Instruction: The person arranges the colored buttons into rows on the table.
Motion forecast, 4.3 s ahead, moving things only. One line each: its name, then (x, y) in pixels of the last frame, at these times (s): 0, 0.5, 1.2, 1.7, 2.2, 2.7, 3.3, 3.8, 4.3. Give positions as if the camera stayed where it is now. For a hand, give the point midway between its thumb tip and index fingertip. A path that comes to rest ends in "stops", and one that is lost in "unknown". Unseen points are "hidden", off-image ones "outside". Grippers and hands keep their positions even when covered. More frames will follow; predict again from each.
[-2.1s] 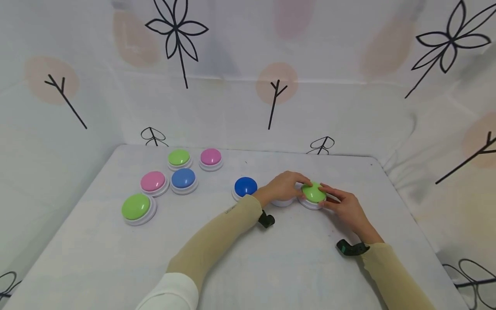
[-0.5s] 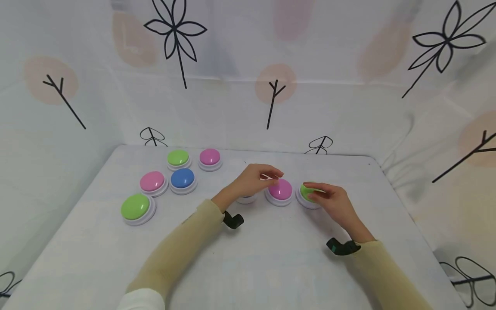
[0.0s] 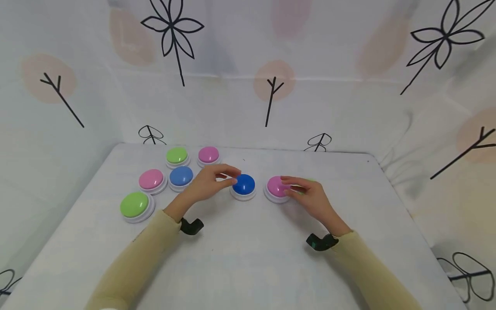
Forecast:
green push button with white base: (136, 206) (136, 206) (136, 206) (140, 208) (140, 208) (140, 208) (144, 209) (151, 203) (168, 198)
left hand: (246, 178) (194, 185) (141, 196) (146, 207) (146, 207) (146, 208) (149, 207) (157, 203) (173, 199)
right hand: (290, 187) (257, 194) (195, 204) (160, 210) (153, 214) (154, 214) (156, 214) (164, 208) (176, 203)

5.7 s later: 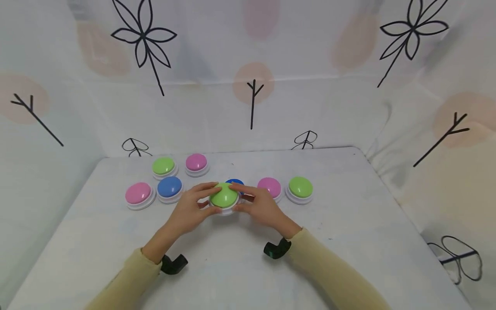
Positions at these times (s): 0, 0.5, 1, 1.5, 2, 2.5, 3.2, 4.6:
green push button with white base: (225, 196) (252, 191) (272, 189) (290, 190) (306, 185) (321, 182) (330, 183) (329, 187)
left hand: (229, 200) (256, 193) (276, 189) (292, 189) (308, 184) (324, 182) (334, 182) (332, 185)
right hand: (237, 198) (266, 192) (285, 190) (303, 190) (319, 183) (333, 181) (343, 181) (341, 186)

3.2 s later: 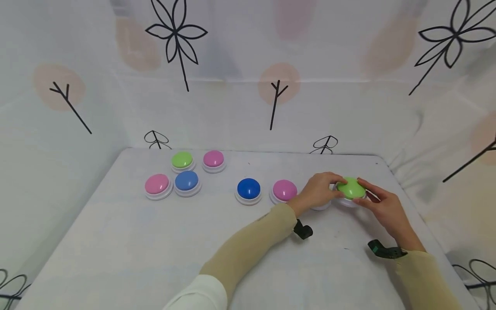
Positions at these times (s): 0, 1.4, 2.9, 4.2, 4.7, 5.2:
left hand: (354, 190) (352, 193) (322, 177) (216, 190) (188, 185) (188, 183)
right hand: (364, 189) (362, 195) (340, 188) (259, 194) (225, 190) (203, 185)

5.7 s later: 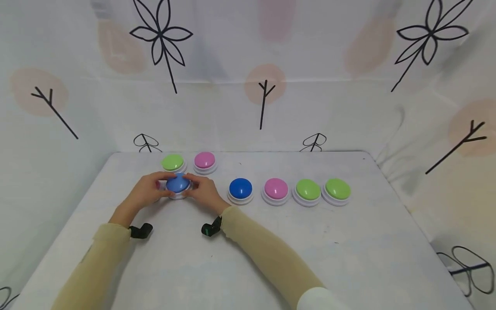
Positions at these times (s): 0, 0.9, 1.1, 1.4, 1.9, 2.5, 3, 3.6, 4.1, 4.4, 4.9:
light blue push button with white base: (178, 185) (178, 185) (178, 185) (182, 187) (187, 190) (194, 194) (203, 202) (219, 213) (233, 216) (240, 219) (242, 220)
left hand: (180, 186) (181, 187) (182, 187) (185, 189) (191, 190) (198, 195) (207, 203) (224, 213) (238, 217) (243, 220) (246, 222)
right hand: (188, 185) (188, 184) (189, 184) (192, 186) (197, 188) (205, 193) (214, 201) (231, 212) (244, 216) (250, 219) (253, 221)

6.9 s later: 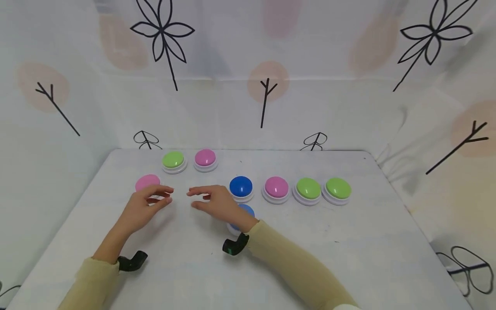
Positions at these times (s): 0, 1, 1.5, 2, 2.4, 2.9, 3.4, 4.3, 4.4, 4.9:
pink push button with white base: (148, 185) (148, 185) (150, 190) (150, 187) (150, 186) (150, 184) (156, 191) (183, 192) (187, 192) (209, 194)
left hand: (178, 196) (147, 183) (156, 190) (156, 187) (155, 186) (156, 184) (159, 190) (186, 194) (189, 194) (211, 196)
right hand: (195, 200) (163, 190) (163, 196) (161, 196) (164, 193) (165, 190) (170, 193) (194, 191) (198, 192) (221, 194)

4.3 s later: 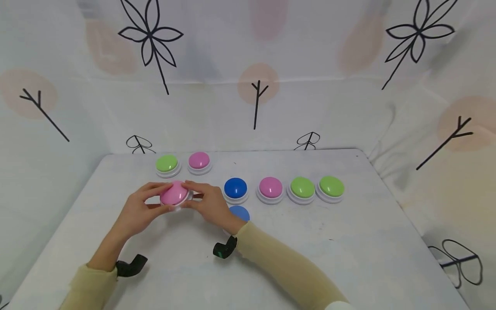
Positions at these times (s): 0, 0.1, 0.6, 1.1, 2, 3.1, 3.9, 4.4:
pink push button with white base: (175, 195) (179, 195) (200, 196) (224, 198) (261, 205) (272, 219) stops
left hand: (179, 196) (182, 196) (203, 198) (227, 200) (263, 208) (276, 219) stops
right hand: (186, 194) (190, 194) (213, 196) (238, 197) (276, 206) (284, 220) stops

